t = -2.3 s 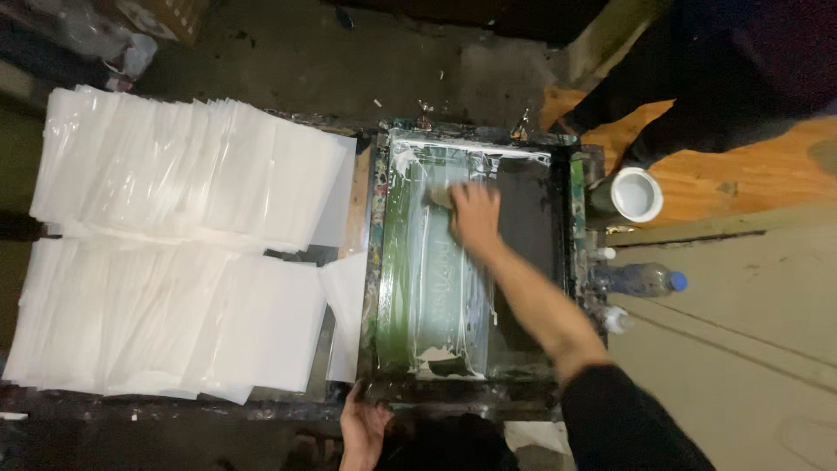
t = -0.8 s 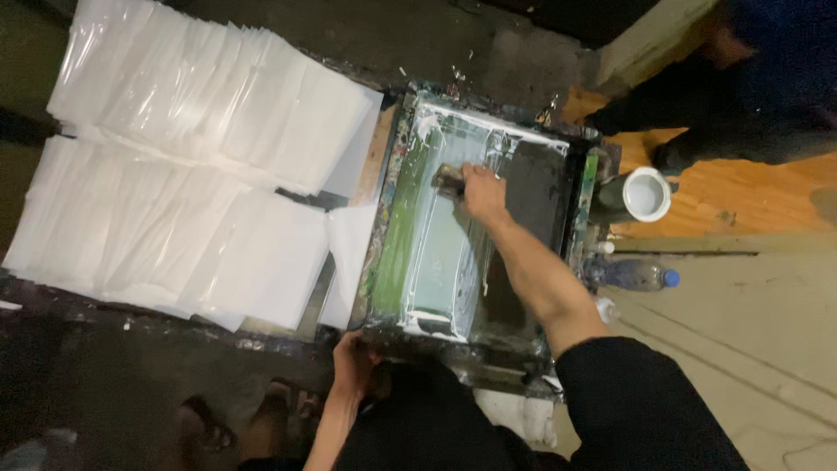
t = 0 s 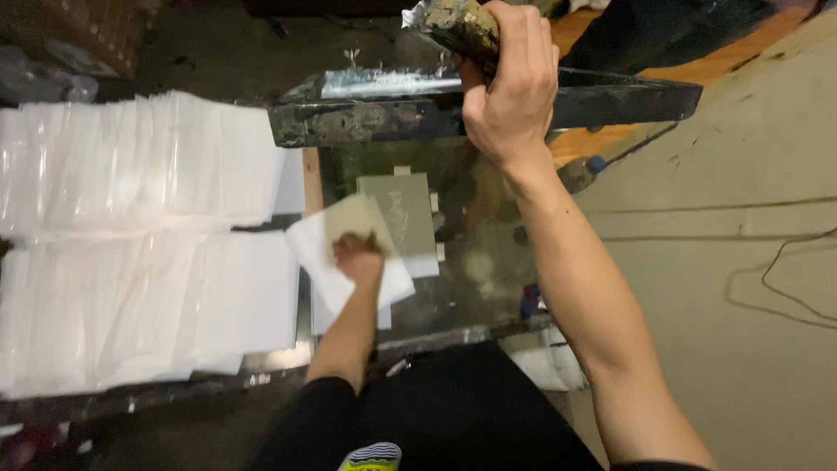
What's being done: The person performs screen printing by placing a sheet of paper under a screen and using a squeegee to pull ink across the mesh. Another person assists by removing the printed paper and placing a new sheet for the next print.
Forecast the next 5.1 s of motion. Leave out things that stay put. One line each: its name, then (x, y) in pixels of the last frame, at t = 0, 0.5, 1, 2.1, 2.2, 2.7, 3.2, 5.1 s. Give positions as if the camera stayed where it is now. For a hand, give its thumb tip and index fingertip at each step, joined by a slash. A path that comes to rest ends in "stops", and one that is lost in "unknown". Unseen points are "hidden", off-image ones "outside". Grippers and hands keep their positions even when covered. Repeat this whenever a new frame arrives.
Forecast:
ink-stained squeegee: (464, 26) hidden hidden (486, 7) (486, 6) (437, 214) (400, 207) hidden
hinged screen printing frame: (477, 102) (481, 83) (484, 67) (471, 75) (471, 74) (445, 179) (421, 204) (482, 69)
translucent white sheet: (399, 220) (377, 233) (134, 393) stops
translucent white sheet: (348, 255) (348, 255) (348, 255) (395, 216) (395, 214) hidden hidden (290, 237)
left hand: (367, 228)/(347, 237) (340, 245)/(336, 255) (350, 273)/(312, 257) (427, 249)/(415, 221) (427, 250)/(415, 221) (371, 315)/(356, 288) (345, 323)/(360, 325) (272, 268)/(247, 278)

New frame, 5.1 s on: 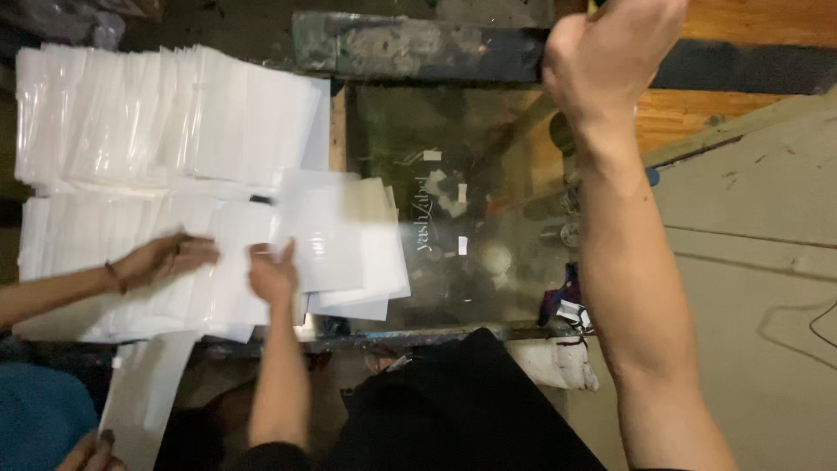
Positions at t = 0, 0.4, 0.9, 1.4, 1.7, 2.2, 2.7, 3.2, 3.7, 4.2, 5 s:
ink-stained squeegee: hidden hidden hidden hidden hidden (561, 45) (512, 167) (426, 275) (416, 178) (417, 165) (570, 64)
hinged screen printing frame: (549, 55) (549, 54) (546, 59) (532, 62) (537, 55) (528, 82) (497, 140) (452, 198) (451, 197) (451, 197) (521, 124)
translucent white sheet: (320, 233) (243, 240) (243, 240) (243, 240) hidden hidden hidden hidden hidden hidden hidden
translucent white sheet: (373, 249) (350, 242) (418, 211) stops
left hand: (295, 239)/(269, 246) (373, 255)/(370, 233) (451, 239)/(435, 208) (453, 236)/(438, 205) (455, 235)/(439, 205) (414, 256)/(389, 238) (380, 278)/(366, 260) (373, 306)/(378, 311) (338, 299)/(370, 313) (346, 303)/(367, 301) (392, 224)/(372, 230)
right hand: outside/(620, 5) (597, 16)/(629, 1) (595, 12)/(620, 11) (590, 9)/outside (586, 8)/(617, 7) (551, 44)/(583, 44) (505, 181)/(535, 170) (440, 284)/(431, 262) (430, 192)/(427, 175) (435, 176)/(426, 160) (572, 91)/(603, 60)

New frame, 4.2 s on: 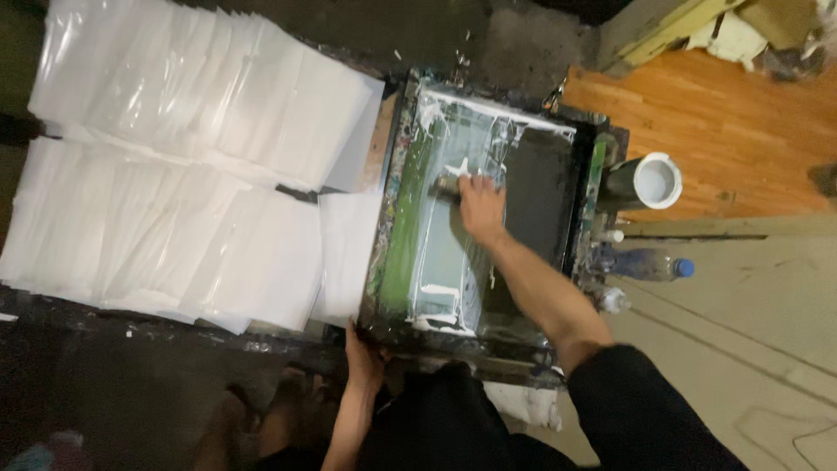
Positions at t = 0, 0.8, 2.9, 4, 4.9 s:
ink-stained squeegee: (454, 187) (705, 192) hidden (459, 171) (444, 304)
hinged screen printing frame: (479, 225) (620, 221) (631, 144) (478, 238) (487, 230)
translucent white sheet: (347, 255) (347, 255) (447, 244) hidden hidden
left hand: (353, 312)/(375, 314) (416, 240)/(393, 241) (474, 278)/(472, 245) (360, 318)/(358, 328) (350, 312)/(362, 342)
right hand: (469, 203)/(464, 184) (695, 215)/(745, 201) (722, 137)/(749, 160) (469, 187)/(470, 162) (465, 318)/(452, 298)

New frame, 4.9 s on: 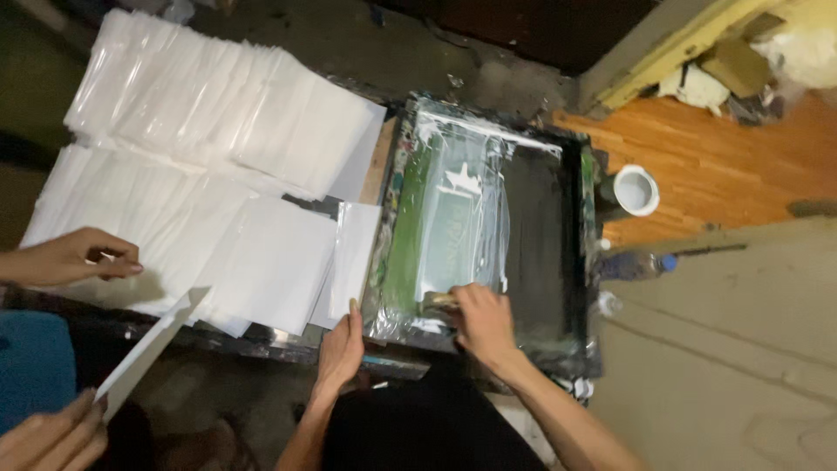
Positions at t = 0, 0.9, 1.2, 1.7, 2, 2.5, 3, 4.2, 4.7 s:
ink-stained squeegee: (445, 305) (667, 69) (684, 47) (657, 70) (654, 78) (647, 94) (579, 194) (445, 209) (484, 299)
hinged screen printing frame: (484, 235) (613, 136) (631, 113) (597, 115) (598, 111) (596, 148) (558, 209) (470, 236) (497, 226)
translucent white sheet: hidden (318, 258) (285, 259) (285, 259) (285, 259) hidden hidden hidden hidden
translucent white sheet: (351, 266) (351, 266) (376, 270) (448, 249) (449, 247) (452, 251) (480, 295) stops
left hand: (355, 307)/(364, 342) (294, 257)/(273, 253) (388, 288)/(375, 258) (466, 278)/(463, 249) (465, 276)/(461, 249) (469, 277)/(463, 247) (436, 282)/(425, 253) (379, 350)/(355, 342) (395, 317)/(377, 308)
right hand: (465, 318)/(453, 298) (652, 111)/(699, 65) (663, 82)/(720, 28) (658, 92)/(680, 94) (655, 82)/(685, 94) (646, 116)/(676, 96) (574, 209)/(604, 194) (459, 220)/(455, 197) (502, 320)/(499, 287)

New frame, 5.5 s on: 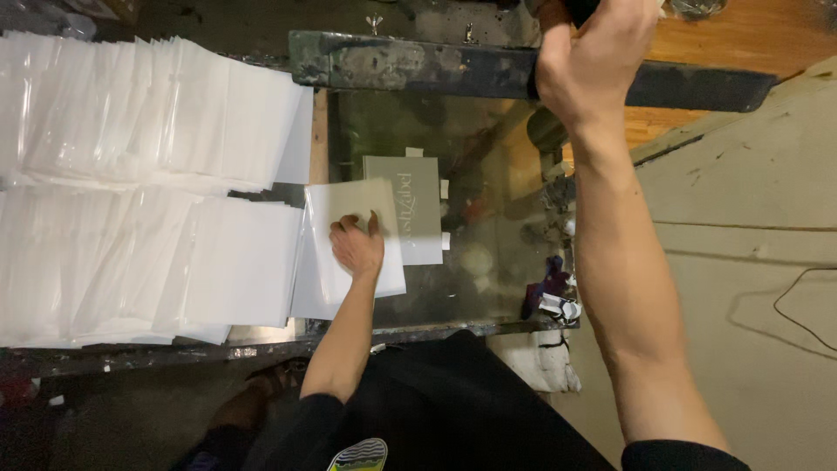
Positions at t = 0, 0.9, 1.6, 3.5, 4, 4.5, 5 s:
ink-stained squeegee: hidden (396, 165) (500, 116) hidden hidden outside outside
hinged screen printing frame: hidden (429, 187) (487, 138) hidden hidden (512, 73) (513, 69)
translucent white sheet: (353, 241) (353, 241) (353, 241) (364, 176) (373, 217) (399, 210) (402, 211)
left hand: (372, 215)/(356, 222) (354, 312)/(362, 314) (368, 210)/(362, 217) (336, 243)/(352, 220) (391, 223)/(383, 207) (402, 271)/(421, 221) (427, 251)/(428, 220)

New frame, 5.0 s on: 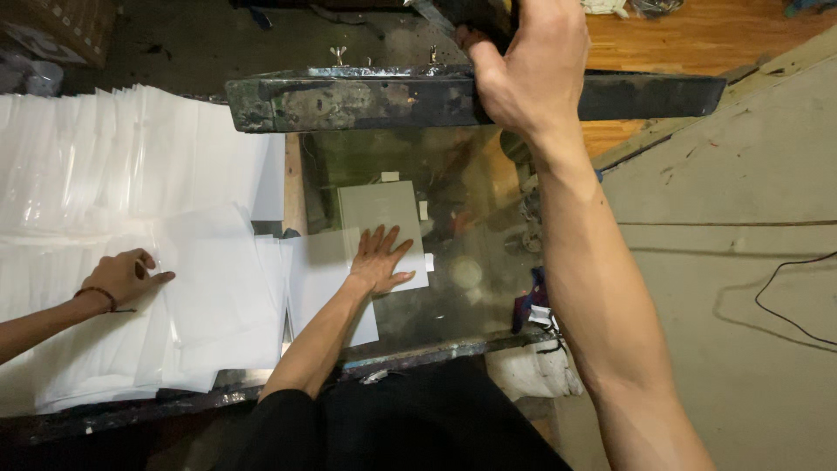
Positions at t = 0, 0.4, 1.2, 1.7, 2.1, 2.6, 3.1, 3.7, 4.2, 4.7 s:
ink-stained squeegee: (473, 17) (469, 16) (419, 296) (379, 99) (389, 261) (389, 283) (380, 177) (444, 151) (487, 50) hidden
hinged screen printing frame: (473, 99) (474, 99) (435, 220) (417, 216) (417, 216) (417, 216) (417, 216) (450, 162) (493, 112) (480, 54)
translucent white sheet: (383, 235) (383, 235) hidden hidden hidden hidden hidden (376, 261) (333, 245) (174, 285)
right hand: (470, 33)/(508, 14) (468, 34)/outside (431, 295)/(420, 284) (386, 110)/(375, 99) (408, 265)/(389, 246) (406, 283)/(397, 271) (394, 186)/(390, 174) (457, 171)/(470, 144) (488, 86)/outside (518, 28)/(543, 0)

